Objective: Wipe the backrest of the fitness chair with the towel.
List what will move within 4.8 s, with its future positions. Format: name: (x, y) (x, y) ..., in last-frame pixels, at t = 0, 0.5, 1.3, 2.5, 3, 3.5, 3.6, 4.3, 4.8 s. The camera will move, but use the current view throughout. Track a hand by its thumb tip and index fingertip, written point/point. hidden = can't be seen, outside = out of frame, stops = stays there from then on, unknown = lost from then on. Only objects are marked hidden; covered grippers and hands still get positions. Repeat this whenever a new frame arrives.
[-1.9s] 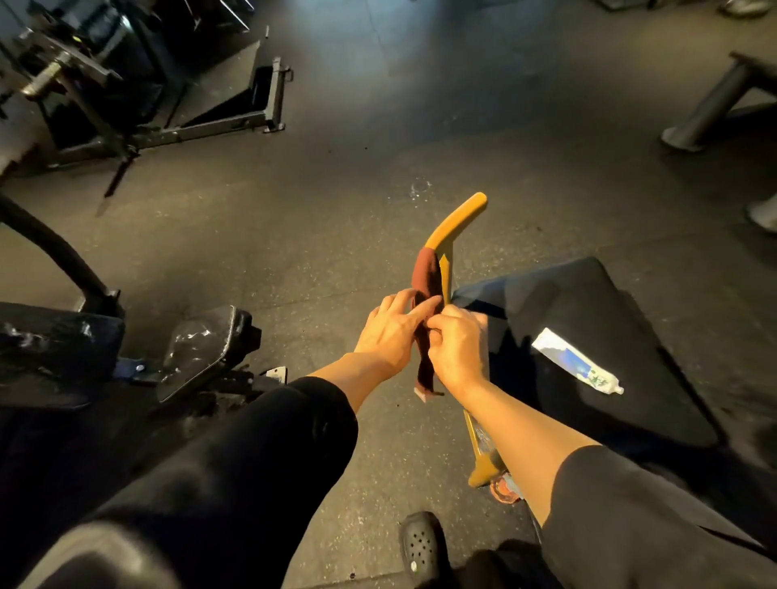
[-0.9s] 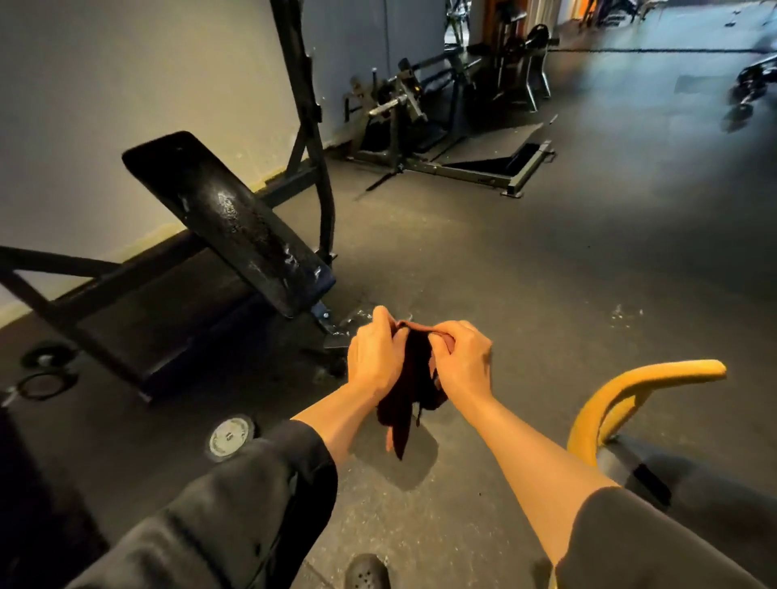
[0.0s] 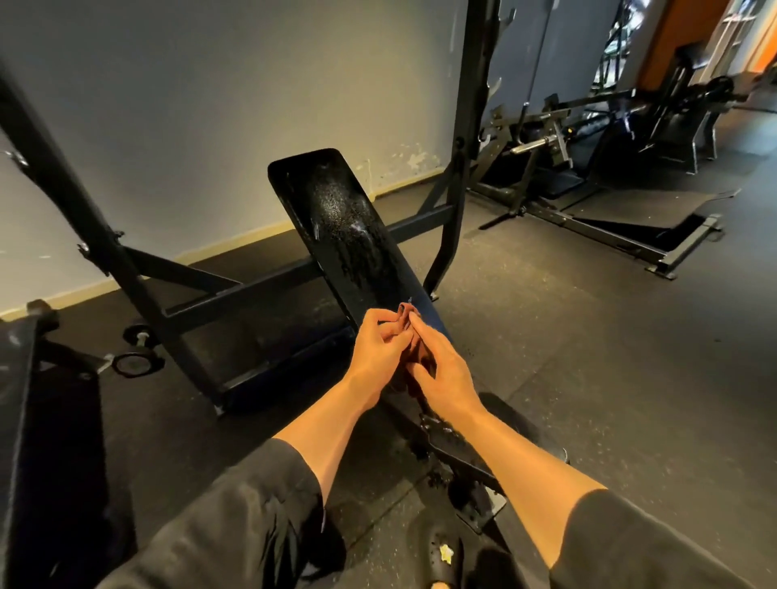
reddish-brown towel: (408, 340) (370, 233) (321, 180) (285, 170) (294, 161) (304, 161) (295, 164) (333, 155) (332, 162)
left hand: (413, 329)/(407, 317) (335, 234)/(335, 224) (307, 191)/(301, 174) (293, 202)/(273, 174) (294, 200)/(275, 174) (293, 199)/(274, 174) (293, 200)/(275, 176) (309, 204)/(302, 176) (316, 201)/(309, 168)
right hand: (414, 368)/(410, 314) (374, 230)/(368, 217) (329, 189)/(322, 175) (289, 187)/(276, 166) (300, 176)/(285, 159) (307, 178)/(298, 158) (293, 186)/(286, 165) (335, 173)/(325, 154) (329, 180)/(322, 162)

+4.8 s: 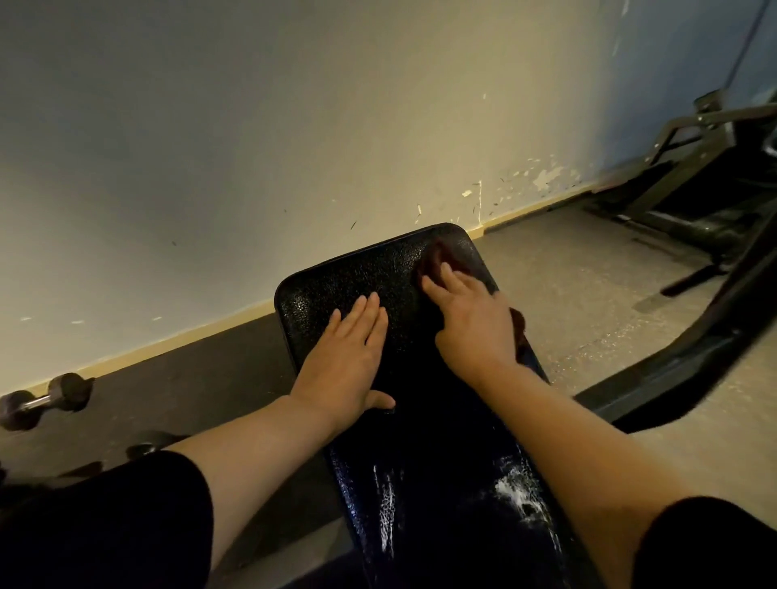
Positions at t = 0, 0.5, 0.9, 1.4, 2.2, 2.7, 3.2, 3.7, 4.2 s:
reddish-brown towel: (452, 271) (420, 334) (475, 271) (460, 263) (486, 368) (440, 400) (425, 408) (373, 339) (341, 335)
left hand: (400, 391)/(385, 295) (403, 390)/(385, 295) (402, 388)/(384, 295) (404, 390)/(386, 297) (386, 413)/(379, 345) (356, 447)/(339, 381) (353, 444)/(339, 380) (337, 461)/(298, 408) (359, 504)/(304, 431)
right hand: (439, 322)/(423, 267) (424, 399)/(392, 337) (460, 315)/(446, 258) (468, 315)/(441, 258) (496, 431)/(466, 360) (450, 479)/(420, 408) (426, 471)/(397, 405) (379, 407)/(351, 346) (343, 394)/(308, 331)

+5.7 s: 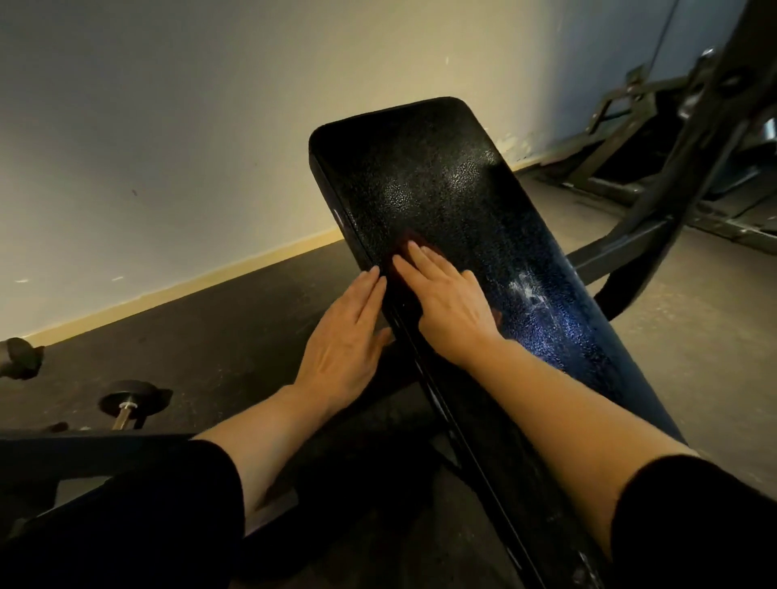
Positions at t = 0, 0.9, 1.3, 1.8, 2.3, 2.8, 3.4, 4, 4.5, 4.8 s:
reddish-brown towel: (415, 257) (407, 270) (435, 300) (430, 287) (428, 288) (387, 244) (414, 290) (536, 267) (513, 285) (557, 263)
left hand: (385, 331)/(381, 275) (369, 307)/(380, 274) (373, 313)/(380, 275) (393, 329)/(386, 274) (403, 344)/(390, 288) (379, 323)/(369, 267) (422, 360)/(426, 311) (494, 361)/(487, 314) (495, 364)/(487, 325) (493, 362)/(484, 330)
right hand: (419, 300)/(398, 243) (427, 282)/(391, 250) (450, 327)/(421, 294) (442, 315)/(415, 278) (428, 318)/(409, 278) (377, 276)/(375, 232) (428, 332)/(414, 294) (532, 286)/(532, 251) (511, 311)/(507, 273) (550, 278)/(558, 246)

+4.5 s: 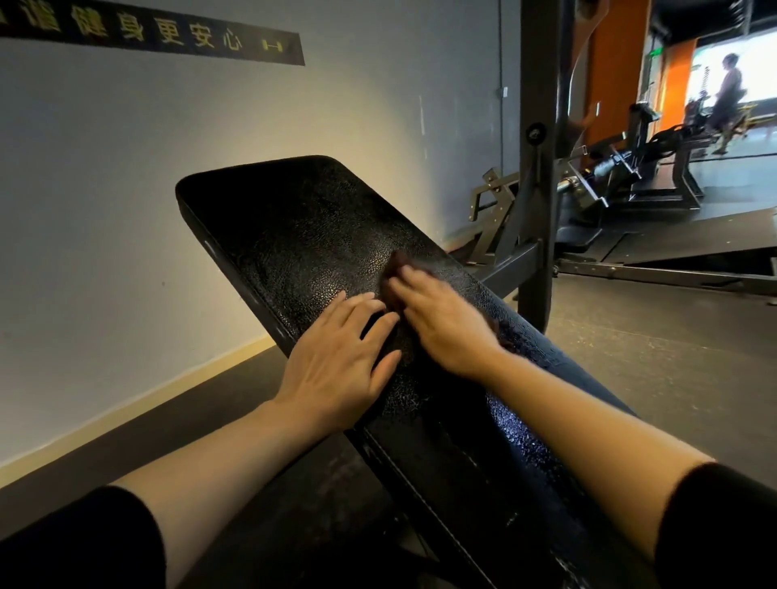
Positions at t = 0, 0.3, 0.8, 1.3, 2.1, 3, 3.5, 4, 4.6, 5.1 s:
reddish-brown towel: (402, 274) (441, 256) (413, 255) (344, 257) (362, 252) (341, 301) (427, 339) (440, 357) (341, 303) (384, 279)
left hand: (399, 350)/(386, 319) (395, 347)/(383, 323) (385, 345)/(375, 323) (378, 345)/(364, 334) (384, 348)/(385, 336) (359, 423)/(345, 371) (369, 473)/(339, 396) (340, 485)/(321, 419) (340, 371)/(339, 334) (343, 364)/(347, 328)
right hand: (407, 300)/(394, 266) (439, 269)/(439, 243) (401, 277)/(400, 246) (344, 281)/(333, 250) (359, 272)/(346, 245) (345, 330)/(328, 297) (429, 369)/(421, 330) (452, 373)/(436, 340) (347, 347)/(338, 315) (404, 297)/(389, 280)

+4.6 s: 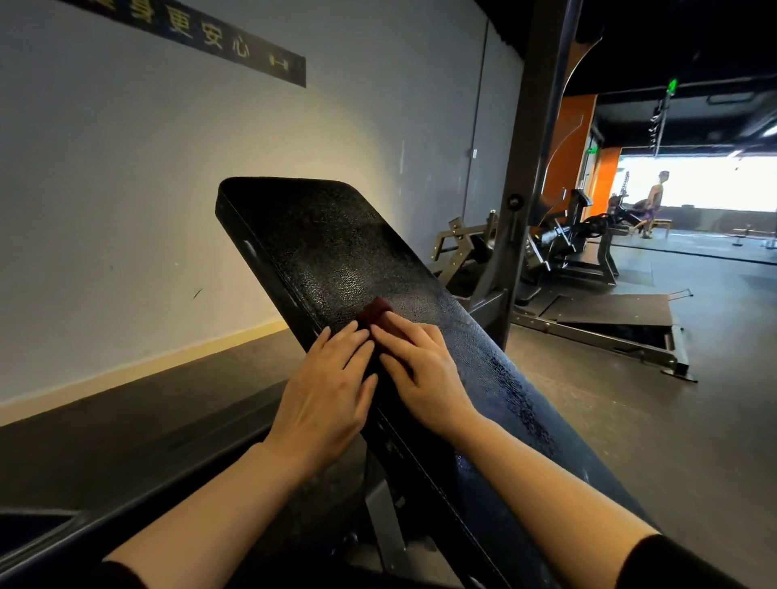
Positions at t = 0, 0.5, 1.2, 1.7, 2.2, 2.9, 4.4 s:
reddish-brown towel: (378, 317) (401, 302) (377, 281) (392, 297) (409, 303) (388, 272) (536, 392)
left hand: (376, 375)/(368, 344) (372, 370)/(373, 340) (374, 372)/(373, 341) (374, 371)/(374, 340) (374, 369)/(373, 340) (374, 371)/(372, 340) (432, 422)/(421, 412)
right hand: (381, 355)/(370, 327) (417, 320)/(404, 304) (368, 308)/(352, 285) (397, 327)/(380, 298) (418, 333)/(402, 305) (376, 296)/(366, 269) (514, 406)/(509, 378)

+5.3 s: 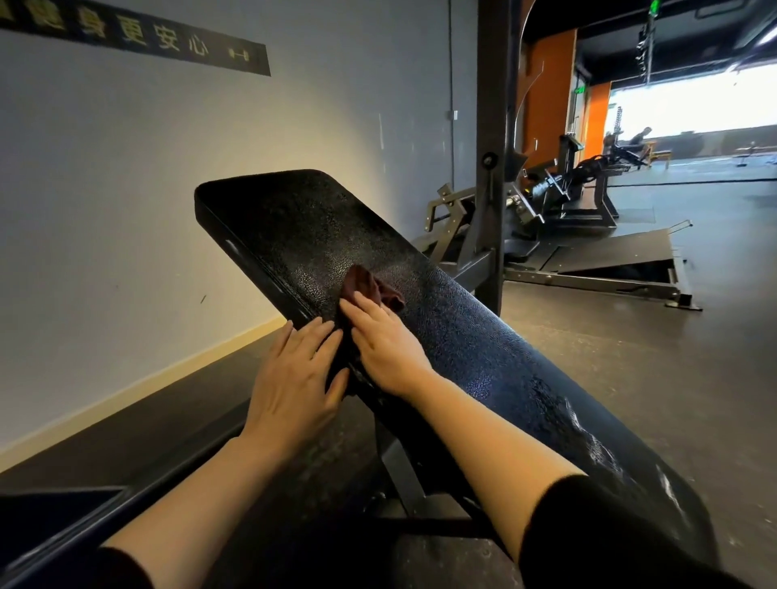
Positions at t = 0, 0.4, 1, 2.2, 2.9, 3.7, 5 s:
reddish-brown towel: (368, 295) (383, 321) (426, 364) (593, 517) (514, 441) (489, 425) (545, 372)
left hand: (345, 369)/(334, 337) (345, 395)/(343, 348) (388, 443)/(394, 392) (489, 521)/(492, 480) (445, 470)/(450, 438) (419, 453)/(432, 421) (501, 404)/(491, 393)
right hand: (354, 325)/(342, 295) (366, 353)/(359, 318) (409, 406)/(398, 364) (580, 559)/(552, 501) (505, 459)/(481, 421) (487, 450)/(458, 413) (524, 378)/(519, 351)

